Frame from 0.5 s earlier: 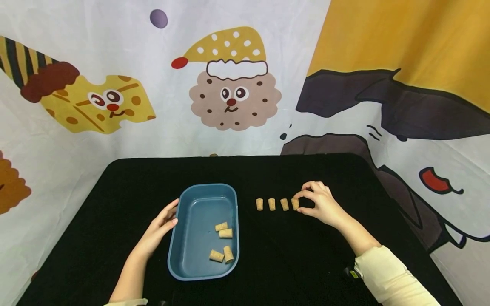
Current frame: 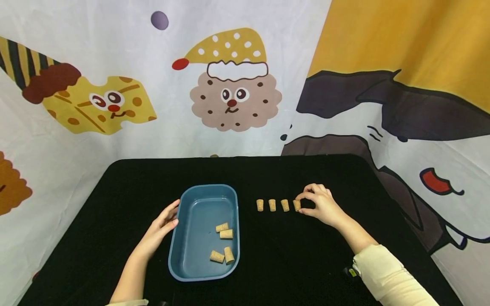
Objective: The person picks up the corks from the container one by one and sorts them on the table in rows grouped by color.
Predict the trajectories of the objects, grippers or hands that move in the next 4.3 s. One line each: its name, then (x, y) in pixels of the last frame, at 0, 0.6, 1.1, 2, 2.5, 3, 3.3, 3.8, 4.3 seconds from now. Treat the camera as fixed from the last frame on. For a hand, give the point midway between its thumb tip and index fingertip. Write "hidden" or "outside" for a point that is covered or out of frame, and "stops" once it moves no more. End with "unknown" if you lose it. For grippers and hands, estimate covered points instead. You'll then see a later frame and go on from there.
right hand: (300, 207) (300, 207) (295, 202) (238, 228) (219, 249) (215, 255) (216, 258) (215, 261) (212, 262)

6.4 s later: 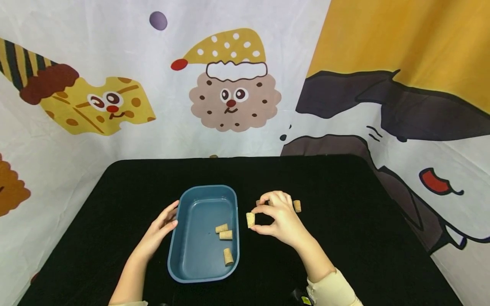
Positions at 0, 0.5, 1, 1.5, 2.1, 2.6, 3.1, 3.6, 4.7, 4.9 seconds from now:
light beige cork: (250, 220) (261, 218) stops
right hand: (253, 222) (263, 220) (264, 225) (265, 226) (263, 222) (247, 223) (227, 237) (222, 248) (226, 258) (227, 259)

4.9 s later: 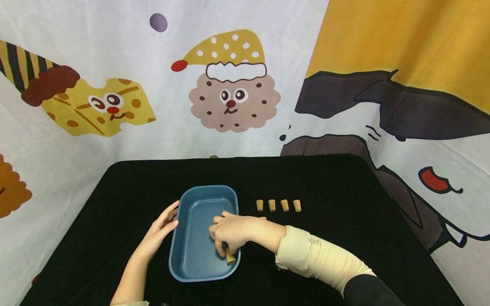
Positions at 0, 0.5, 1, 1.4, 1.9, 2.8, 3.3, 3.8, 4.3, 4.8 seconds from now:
light beige cork: (230, 256) (225, 257) (218, 252) (215, 247) (215, 237) (242, 223) (261, 218) (271, 216) (274, 219) (276, 221)
right hand: (227, 259) (226, 259) (220, 255) (217, 249) (219, 241) (244, 228) (263, 223) (273, 222) (276, 224) (279, 227)

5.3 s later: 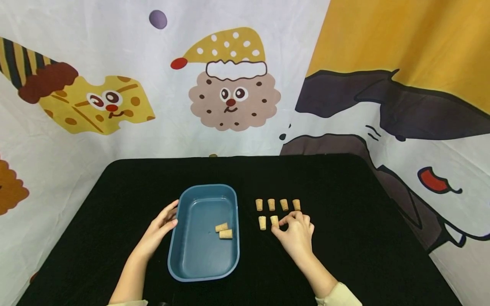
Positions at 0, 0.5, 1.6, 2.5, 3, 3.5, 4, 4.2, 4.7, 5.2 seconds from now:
right hand: (277, 228) (277, 229) (261, 222) (223, 227) (217, 229) stops

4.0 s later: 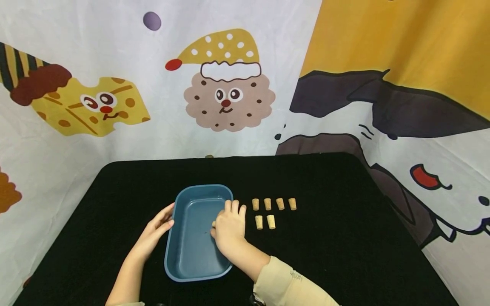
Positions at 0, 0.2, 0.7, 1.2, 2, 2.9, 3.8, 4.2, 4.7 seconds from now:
light beige cork: (214, 224) (215, 223) (213, 222) (212, 225) (213, 224) (230, 217) (267, 219) (278, 220) (283, 223)
right hand: (218, 225) (218, 225) (217, 226) (216, 226) (214, 226) (232, 217) (271, 220) (282, 220) (286, 223)

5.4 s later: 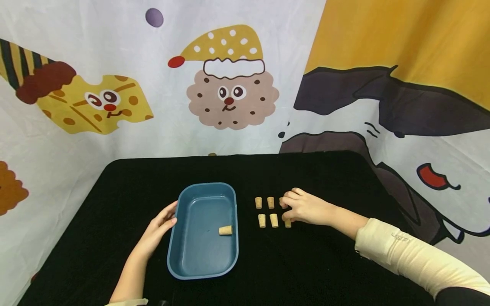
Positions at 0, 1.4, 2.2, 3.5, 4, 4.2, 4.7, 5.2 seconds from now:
light beige cork: (225, 230) (225, 230) (225, 230) (225, 232) (223, 232) (221, 230) (217, 225) (227, 216)
right hand: (290, 222) (258, 210) (223, 223) (222, 236) (222, 237) (220, 235) (217, 227) (228, 219)

